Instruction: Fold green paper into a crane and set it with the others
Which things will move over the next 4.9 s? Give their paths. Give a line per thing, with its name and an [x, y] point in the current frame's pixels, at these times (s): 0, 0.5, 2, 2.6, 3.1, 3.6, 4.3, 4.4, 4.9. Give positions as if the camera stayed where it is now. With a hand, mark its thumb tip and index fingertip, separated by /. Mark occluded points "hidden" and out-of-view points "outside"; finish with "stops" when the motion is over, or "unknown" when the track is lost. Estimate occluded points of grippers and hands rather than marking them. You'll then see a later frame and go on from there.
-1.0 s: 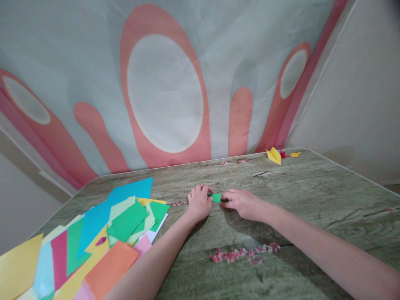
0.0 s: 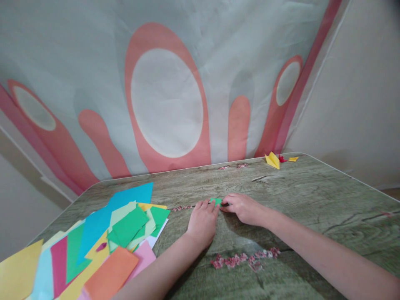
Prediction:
left hand: [215, 218]/[222, 207] [210, 212]/[216, 205] [215, 208]/[217, 203] [215, 209]/[217, 199] [215, 206]/[216, 206] stops
right hand: [227, 211]/[221, 212] [227, 211]/[221, 212] [227, 205]/[220, 206] [223, 206]/[220, 206] [221, 203]/[222, 205] stops

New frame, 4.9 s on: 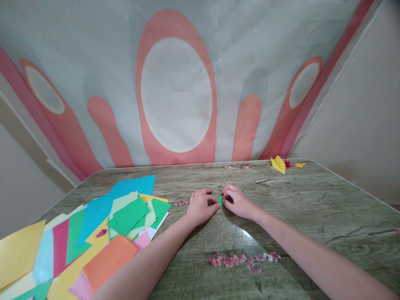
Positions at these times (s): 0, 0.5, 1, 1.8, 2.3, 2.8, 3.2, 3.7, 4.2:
left hand: [219, 205]/[218, 204] [219, 206]/[219, 205] [221, 208]/[226, 204] [221, 208]/[224, 204] [221, 208]/[224, 205] [221, 208]/[224, 205] [221, 208]/[224, 205] [222, 211]/[225, 206] [223, 216]/[226, 210]

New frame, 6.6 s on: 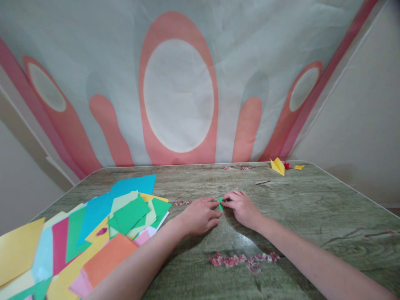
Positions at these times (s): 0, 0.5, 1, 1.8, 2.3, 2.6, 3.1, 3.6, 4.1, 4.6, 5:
left hand: [219, 223]/[223, 217] [215, 219]/[222, 216] [221, 219]/[225, 212] [221, 219]/[225, 213] [220, 213]/[222, 213] [219, 213]/[218, 206] [219, 210]/[221, 210] [222, 204]/[221, 211] [221, 200]/[220, 211] [219, 198]/[218, 205] [219, 195]/[218, 202]
right hand: [229, 205]/[218, 205] [228, 204]/[218, 205] [227, 206]/[218, 204] [230, 202]/[221, 200] [221, 205]/[221, 199] [222, 208]/[222, 199] [224, 209]/[224, 203] [224, 199]/[225, 206] [224, 198]/[228, 205] [222, 203]/[228, 209] [219, 205]/[222, 214]

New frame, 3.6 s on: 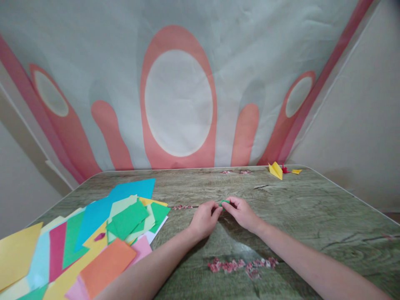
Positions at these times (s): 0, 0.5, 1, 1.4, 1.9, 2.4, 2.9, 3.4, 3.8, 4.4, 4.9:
left hand: [222, 208]/[220, 216] [221, 205]/[219, 215] [218, 202]/[217, 209] [218, 200]/[217, 206] [219, 200]/[218, 205] [220, 204]/[221, 206] stops
right hand: [223, 204]/[225, 210] [223, 202]/[228, 209] [222, 207]/[227, 214] [218, 209]/[221, 218] [220, 206]/[223, 214] [221, 208]/[222, 202] [224, 206]/[222, 205] [225, 208]/[223, 204] [225, 210]/[220, 203] [224, 208]/[222, 204] [224, 208]/[225, 205]

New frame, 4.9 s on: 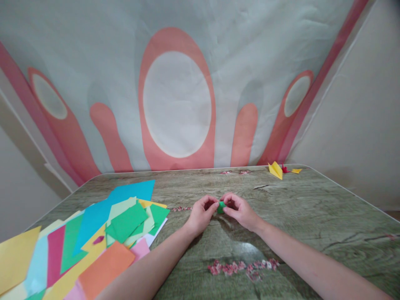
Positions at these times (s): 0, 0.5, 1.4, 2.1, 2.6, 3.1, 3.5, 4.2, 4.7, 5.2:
left hand: [220, 204]/[219, 205] [219, 204]/[218, 205] [221, 207]/[218, 209] [218, 204]/[216, 204] [217, 203]/[217, 197] [218, 205]/[220, 202] [217, 204]/[220, 202] [221, 211]/[223, 200] [221, 211]/[222, 197] [221, 211]/[221, 197]
right hand: [224, 209]/[224, 206] [223, 209]/[221, 206] [219, 210]/[223, 217] [224, 203]/[225, 210] [224, 203]/[222, 199] [222, 210]/[221, 199] [221, 209]/[221, 199] [225, 202]/[224, 201] [224, 206]/[221, 200] [224, 209]/[221, 199]

